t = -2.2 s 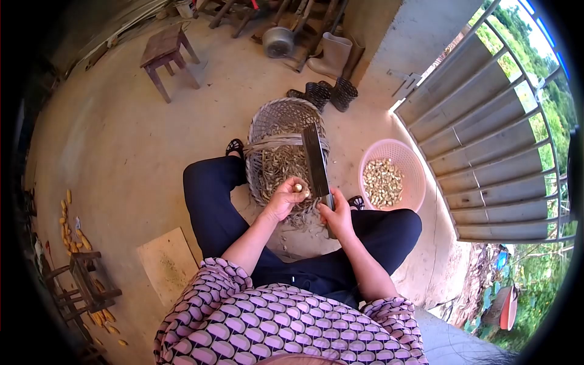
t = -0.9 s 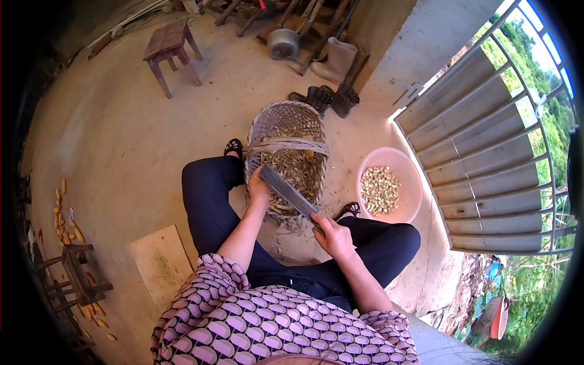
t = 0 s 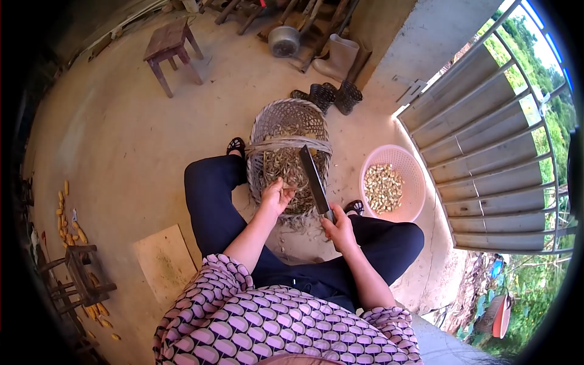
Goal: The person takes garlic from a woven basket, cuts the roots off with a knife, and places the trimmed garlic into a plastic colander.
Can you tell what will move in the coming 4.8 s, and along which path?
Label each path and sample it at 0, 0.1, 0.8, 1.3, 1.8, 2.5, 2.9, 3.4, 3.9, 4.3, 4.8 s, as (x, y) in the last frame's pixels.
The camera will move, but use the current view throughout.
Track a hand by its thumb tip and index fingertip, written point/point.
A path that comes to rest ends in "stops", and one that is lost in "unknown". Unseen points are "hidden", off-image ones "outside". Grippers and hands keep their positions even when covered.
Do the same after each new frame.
cleaver with dark blade: (316, 185) (315, 185) (300, 193) (305, 194) (318, 175) (334, 171) (323, 175) (328, 174) (314, 179) (293, 190) (315, 182)
small garlic bulbs: (286, 188) (285, 187) (279, 185) (291, 188) (308, 197) (317, 205) (304, 198) (315, 207) (294, 192) (281, 192) (305, 192)
left hand: (278, 177)/(283, 178) (279, 177)/(284, 180) (276, 176)/(276, 179) (290, 182)/(288, 185) (305, 190)/(305, 193) (320, 204)/(316, 201) (303, 191)/(302, 192) (314, 202)/(315, 199) (295, 186)/(293, 184) (285, 181)/(281, 181) (302, 188)/(302, 185)
right hand: (322, 220)/(326, 208) (322, 221)/(326, 208) (316, 228)/(317, 215) (316, 225)/(320, 211) (319, 214)/(328, 197) (328, 208)/(339, 192) (322, 212)/(332, 196) (325, 210)/(334, 193) (321, 217)/(327, 204) (315, 225)/(316, 209) (321, 215)/(326, 202)

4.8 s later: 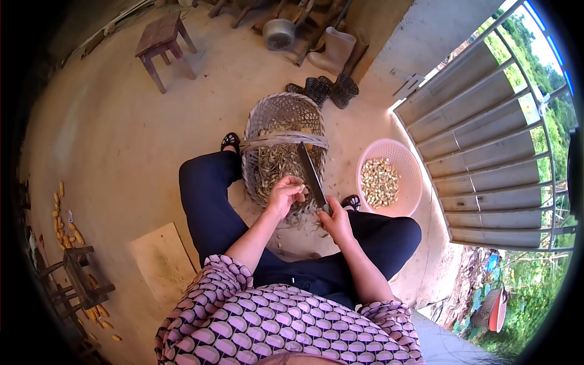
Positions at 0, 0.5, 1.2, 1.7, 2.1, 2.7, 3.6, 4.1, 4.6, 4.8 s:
cleaver with dark blade: (312, 179) (320, 178) (324, 178) (324, 178) (324, 178) (293, 194) (322, 187) (301, 190) (305, 197) (320, 190)
small garlic bulbs: (302, 189) (292, 198) hidden hidden hidden hidden hidden hidden hidden hidden
small garlic bulbs: hidden hidden hidden hidden (285, 175) (286, 178) (286, 183) (283, 181) (287, 182) (287, 191)
left hand: (298, 186)/(299, 182) (294, 185)/(297, 187) (269, 149)/(271, 151) (273, 159)/(274, 160) (286, 173)/(287, 171) (277, 177)/(280, 177) (288, 181)/(288, 179) (282, 179)/(280, 178) (291, 184)/(287, 183) (289, 181)/(295, 174)

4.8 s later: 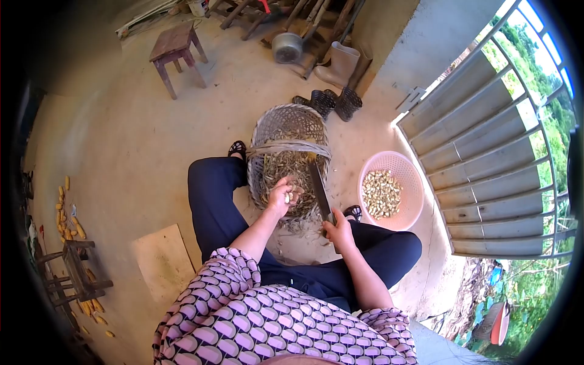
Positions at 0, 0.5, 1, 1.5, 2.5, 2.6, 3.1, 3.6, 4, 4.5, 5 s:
cleaver with dark blade: (321, 195) (316, 194) (316, 190) (316, 188) (299, 195) (297, 195) (325, 191) (306, 193) (304, 202) (295, 198) (320, 195)
small garlic bulbs: hidden hidden hidden (278, 184) (281, 188) (284, 188) (299, 186) (287, 186) (284, 189) (279, 193) (306, 195)
left hand: (292, 185)/(297, 179) (292, 197)/(295, 197) (274, 187)/(273, 184) (279, 184)/(280, 186) (284, 180)/(285, 179) (284, 180)/(284, 178) (298, 184)/(302, 176) (284, 181)/(285, 183) (281, 183)/(282, 183) (277, 185)/(278, 181) (305, 192)/(306, 189)
right hand: (324, 225)/(329, 211) (321, 225)/(325, 212) (321, 219)/(324, 209) (321, 218)/(324, 206) (320, 232)/(320, 216) (320, 232)/(319, 216) (329, 221)/(334, 207) (318, 227)/(321, 212) (316, 230)/(318, 213) (317, 232)/(316, 217) (324, 224)/(328, 211)

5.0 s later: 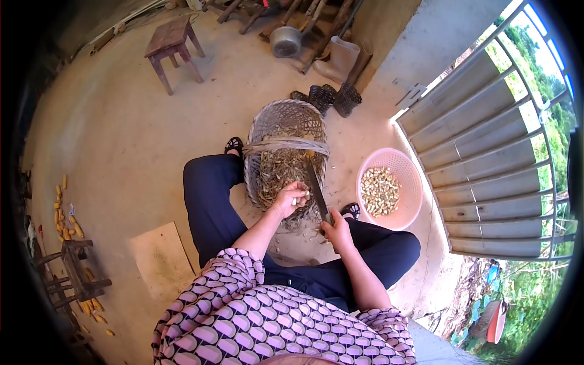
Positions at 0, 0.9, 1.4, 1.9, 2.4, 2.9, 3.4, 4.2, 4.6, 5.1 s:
cleaver with dark blade: (318, 194) (382, 172) (358, 169) (339, 172) (340, 173) (341, 178) (323, 185) (298, 197) (297, 198) (313, 196)
small garlic bulbs: hidden hidden hidden hidden (291, 195) (297, 188) (300, 188) hidden hidden (302, 189)
left hand: (303, 191)/(304, 188) (369, 184)/(377, 193) (266, 188)/(265, 187) (278, 191)/(269, 184) (295, 186)/(299, 189) (294, 192)/(298, 184) (304, 193)/(301, 185) (282, 179)/(285, 178) (284, 176)/(289, 177) (306, 194)/(305, 189)
right hand: (322, 224)/(327, 211) (358, 215)/(372, 203) (345, 209)/(356, 196) (335, 208)/(343, 196) (335, 211)/(344, 197) (337, 217)/(344, 202) (327, 223)/(333, 207) (321, 233)/(320, 218) (320, 232)/(318, 219) (326, 227)/(328, 211)

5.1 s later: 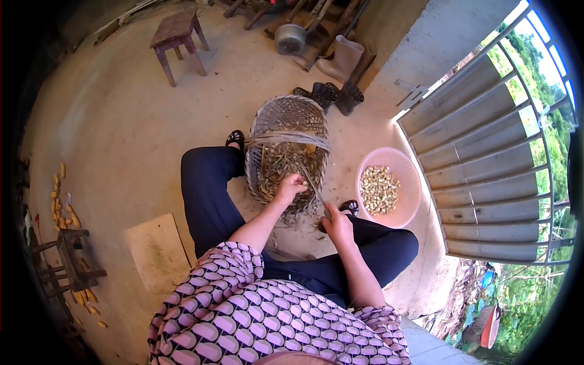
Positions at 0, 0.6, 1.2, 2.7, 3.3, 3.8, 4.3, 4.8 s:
cleaver with dark blade: (313, 189) (310, 184) (303, 187) (328, 175) (313, 194) (298, 190) (298, 190) (321, 191)
small garlic bulbs: (302, 182) (287, 176) (289, 178) hidden hidden hidden hidden hidden
small garlic bulbs: hidden hidden hidden (283, 172) (290, 173) (280, 181) (280, 181) (306, 184)
left hand: (306, 187)/(305, 182) (289, 175)/(287, 172) (287, 173)/(285, 174) (281, 172)/(282, 170) (285, 168)/(284, 168) (280, 170)/(281, 165) (281, 169)/(281, 164) (302, 179)/(303, 177)
right hand: (325, 220)/(328, 204) (321, 221)/(326, 205) (317, 224)/(320, 207) (328, 209)/(332, 197) (323, 228)/(328, 211) (320, 227)/(320, 212) (320, 227)/(320, 212) (325, 218)/(331, 204)

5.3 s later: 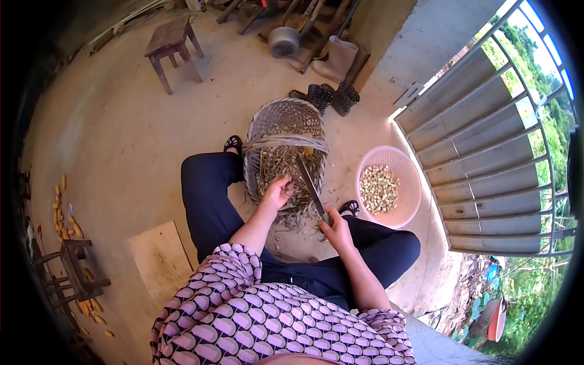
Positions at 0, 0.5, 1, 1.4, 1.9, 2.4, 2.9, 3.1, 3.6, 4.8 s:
cleaver with dark blade: (312, 190) (302, 193) (303, 195) (317, 192) (350, 177) (376, 168) (348, 168) (342, 173) (335, 170) (320, 187)
small garlic bulbs: (289, 184) (282, 180) (282, 179) (307, 187) hidden hidden hidden hidden hidden hidden
left hand: (287, 176)/(286, 175) (281, 173)/(282, 176) (281, 172)/(280, 176) (306, 184)/(303, 182) (315, 197)/(320, 201) (354, 178)/(362, 178) (269, 180)/(263, 176) (269, 185)/(265, 181) (282, 178)/(281, 179) (267, 177)/(268, 179)
right hand: (321, 224)/(325, 209) (318, 226)/(320, 210) (317, 228)/(319, 212) (324, 222)/(328, 208) (343, 213)/(350, 200) (358, 208)/(370, 198) (342, 206)/(351, 193) (337, 208)/(345, 197) (334, 204)/(340, 192) (326, 225)/(331, 209)

